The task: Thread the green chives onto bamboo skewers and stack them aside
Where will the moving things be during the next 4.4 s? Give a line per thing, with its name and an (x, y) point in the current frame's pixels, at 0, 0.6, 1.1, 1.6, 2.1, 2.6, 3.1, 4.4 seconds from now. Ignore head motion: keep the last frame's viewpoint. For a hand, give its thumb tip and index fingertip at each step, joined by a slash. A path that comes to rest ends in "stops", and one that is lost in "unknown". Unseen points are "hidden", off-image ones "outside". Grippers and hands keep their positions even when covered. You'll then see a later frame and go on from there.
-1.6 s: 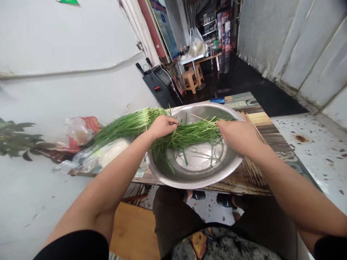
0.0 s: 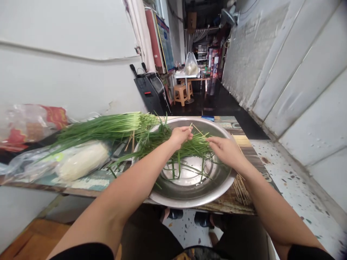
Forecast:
green chive stalk: (169, 143) (171, 144) (170, 144) (170, 144) (170, 144) (171, 144) (171, 143) (190, 148)
right hand: (211, 144)/(204, 141) (212, 145)/(205, 139) (211, 145)/(204, 140) (211, 145)/(204, 140) (211, 146)/(204, 140) (212, 146)/(204, 140) (211, 145)/(208, 151) (211, 146)/(209, 152)

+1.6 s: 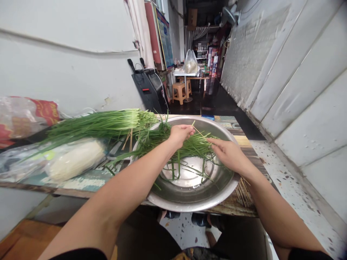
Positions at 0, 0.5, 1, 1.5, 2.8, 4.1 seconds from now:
green chive stalk: (170, 143) (170, 143) (171, 143) (172, 142) (191, 147) (191, 146)
right hand: (214, 145)/(206, 139) (213, 146)/(205, 139) (214, 146)/(206, 140) (213, 145)/(209, 151) (213, 146)/(210, 152) (215, 145)/(209, 149)

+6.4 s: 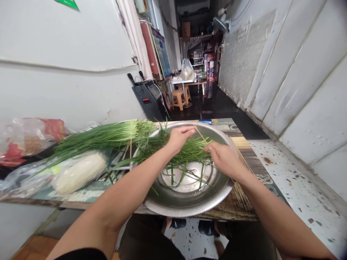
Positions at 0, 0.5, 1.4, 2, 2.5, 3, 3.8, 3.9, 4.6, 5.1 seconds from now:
bamboo skewer: (210, 146) (213, 143) (210, 146) (212, 146) (209, 147) (210, 146) (210, 146) (210, 146) (213, 146) (218, 140)
green chive stalk: (170, 144) (194, 151) hidden hidden hidden hidden hidden hidden hidden hidden
green chive stalk: hidden hidden (163, 143) (167, 135) (166, 142) (166, 143) (167, 144) (167, 144) (185, 146) (197, 148)
left hand: (195, 131)/(196, 127) (191, 134)/(193, 133) (184, 142)/(187, 138) (188, 132)/(188, 130) (189, 127)/(189, 127) (190, 127)/(190, 127) (191, 128)/(190, 127) (192, 128)/(191, 127) (204, 137)/(205, 135) (192, 142)/(194, 142)
right hand: (211, 148)/(205, 151) (214, 144)/(209, 149) (212, 147)/(207, 152) (213, 147)/(207, 152) (210, 149)/(205, 154) (211, 148)/(206, 154) (211, 148)/(205, 153) (211, 148)/(205, 153) (213, 145)/(208, 151) (221, 142)/(218, 147)

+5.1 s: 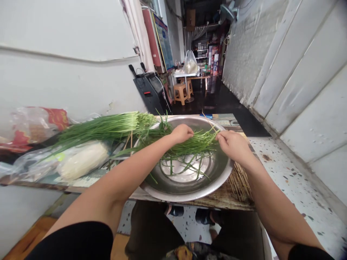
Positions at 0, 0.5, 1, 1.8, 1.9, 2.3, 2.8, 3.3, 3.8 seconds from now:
bamboo skewer: (217, 134) (219, 140) (222, 144) stops
green chive stalk: hidden (182, 141) (180, 137) (179, 137) (179, 137) (179, 137) (180, 138) (195, 141) (198, 144)
left hand: (192, 135)/(194, 136) (199, 136)/(201, 137) (205, 127)/(204, 126) (203, 125)/(202, 124) (202, 125)/(202, 124) (203, 125)/(203, 124) (203, 126)/(204, 125) (211, 137)/(216, 135) (196, 137)/(199, 136)
right hand: (219, 136)/(217, 141) (219, 140)/(221, 148) (220, 141)/(217, 148) (220, 141)/(216, 147) (220, 142)/(216, 147) (221, 142)/(217, 148) (221, 142)/(217, 148) (222, 139)/(217, 143) (221, 141)/(217, 146)

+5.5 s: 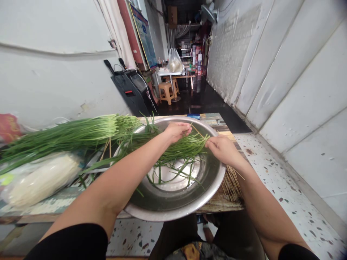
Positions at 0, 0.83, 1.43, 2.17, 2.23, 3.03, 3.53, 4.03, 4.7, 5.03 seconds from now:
green chive stalk: (166, 139) (167, 140) (167, 140) (167, 139) (167, 140) (167, 140) (167, 140) (168, 140) (187, 147) hidden
left hand: (190, 127)/(191, 126) (192, 126)/(192, 125) (192, 125)/(191, 125) (191, 125)/(192, 125) (191, 125)/(191, 125) (191, 125)/(191, 125) (192, 124)/(192, 125) (192, 124)/(192, 124) (189, 137)/(193, 136) (192, 139)/(193, 139)

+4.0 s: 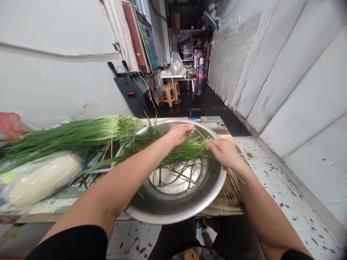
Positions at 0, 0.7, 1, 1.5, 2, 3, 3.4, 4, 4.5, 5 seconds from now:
green chive stalk: (169, 142) (188, 149) hidden hidden hidden hidden hidden hidden hidden hidden
green chive stalk: hidden hidden (175, 148) (172, 141) stops
left hand: (194, 127)/(194, 127) (190, 139)/(194, 138) (193, 141)/(194, 142) (196, 129)/(197, 130) (194, 128)/(195, 127) stops

